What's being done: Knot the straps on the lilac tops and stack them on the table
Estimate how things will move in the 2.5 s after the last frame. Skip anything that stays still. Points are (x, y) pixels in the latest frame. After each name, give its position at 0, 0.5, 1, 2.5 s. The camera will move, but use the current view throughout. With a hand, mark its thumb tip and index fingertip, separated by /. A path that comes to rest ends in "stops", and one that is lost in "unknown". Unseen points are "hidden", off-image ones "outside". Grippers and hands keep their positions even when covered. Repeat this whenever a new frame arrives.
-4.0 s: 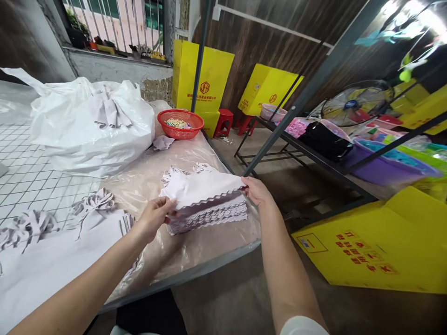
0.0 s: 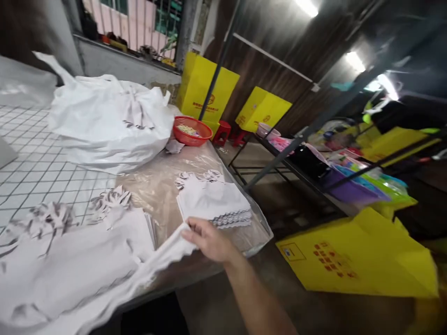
lilac scalloped top: (105, 298) (185, 147) (208, 156) (210, 203)
right hand: (178, 231)/(185, 237) (221, 150)/(219, 150) (234, 154)/(235, 155) (244, 199)/(247, 196)

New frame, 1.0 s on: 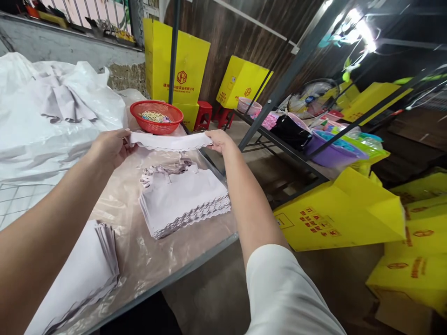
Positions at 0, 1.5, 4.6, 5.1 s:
lilac scalloped top: (170, 142) (184, 197) stops
lilac scalloped top: (77, 274) (77, 274) outside (106, 170)
left hand: (131, 132)/(133, 134) (153, 205)/(143, 199) unknown
right hand: (202, 135)/(202, 136) (219, 184)/(223, 180) (100, 287)/(124, 282) (151, 136)/(160, 141)

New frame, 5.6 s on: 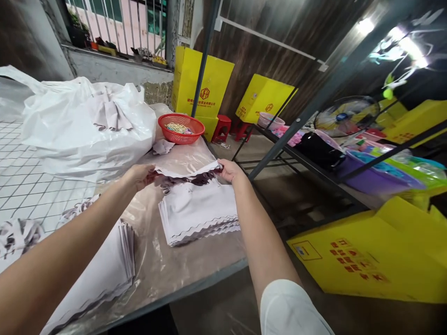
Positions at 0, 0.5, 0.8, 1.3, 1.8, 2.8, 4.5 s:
lilac scalloped top: (189, 170) (203, 200) (207, 204) (210, 206) (198, 208) stops
lilac scalloped top: (94, 274) (94, 274) (94, 274) (94, 274) (94, 274) (44, 285) (106, 193)
right hand: (213, 158)/(217, 159) (236, 188)/(243, 193) (238, 197)/(246, 202) (234, 190)/(236, 183) (206, 197)/(206, 183) (112, 261)/(123, 263) (169, 166)/(177, 171)

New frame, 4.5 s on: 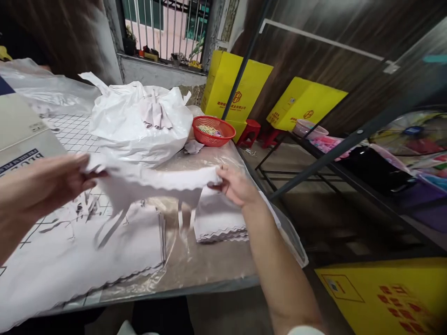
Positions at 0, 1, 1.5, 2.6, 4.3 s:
lilac scalloped top: (154, 183) (242, 188) (238, 209) (233, 208) (233, 208)
lilac scalloped top: (80, 261) (80, 261) (80, 261) (80, 261) (62, 262)
right hand: (212, 167)/(217, 172) (275, 186)/(280, 192) (273, 212)/(279, 218) (246, 198)/(251, 190) (152, 259)/(166, 269)

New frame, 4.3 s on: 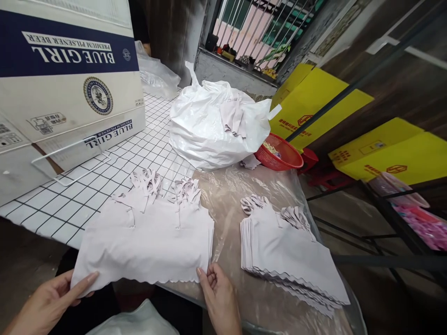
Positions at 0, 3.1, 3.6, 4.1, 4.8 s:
lilac scalloped top: (147, 244) (266, 213) (280, 203) (306, 247) (290, 258)
right hand: (198, 267)/(206, 283) (379, 251)/(393, 261) (325, 218)/(327, 215) (353, 262)/(366, 273) (348, 283)/(349, 280)

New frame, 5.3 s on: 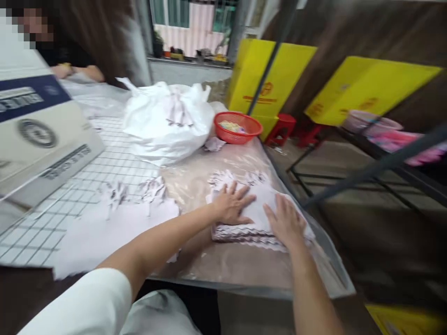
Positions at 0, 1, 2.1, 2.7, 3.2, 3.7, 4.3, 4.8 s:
lilac scalloped top: (108, 233) (108, 233) (120, 232) (107, 242) (90, 252) (196, 142) (248, 172) (245, 207)
left hand: (251, 225)/(253, 196) (84, 244)/(84, 222) (55, 255)/(55, 257) unknown
right hand: (266, 205)/(274, 194) (164, 236)/(165, 213) (165, 241)/(179, 238) (162, 247)/(170, 255) (164, 242)/(175, 230) (244, 132)/(248, 133) (291, 167)/(296, 167) (295, 209)/(298, 207)

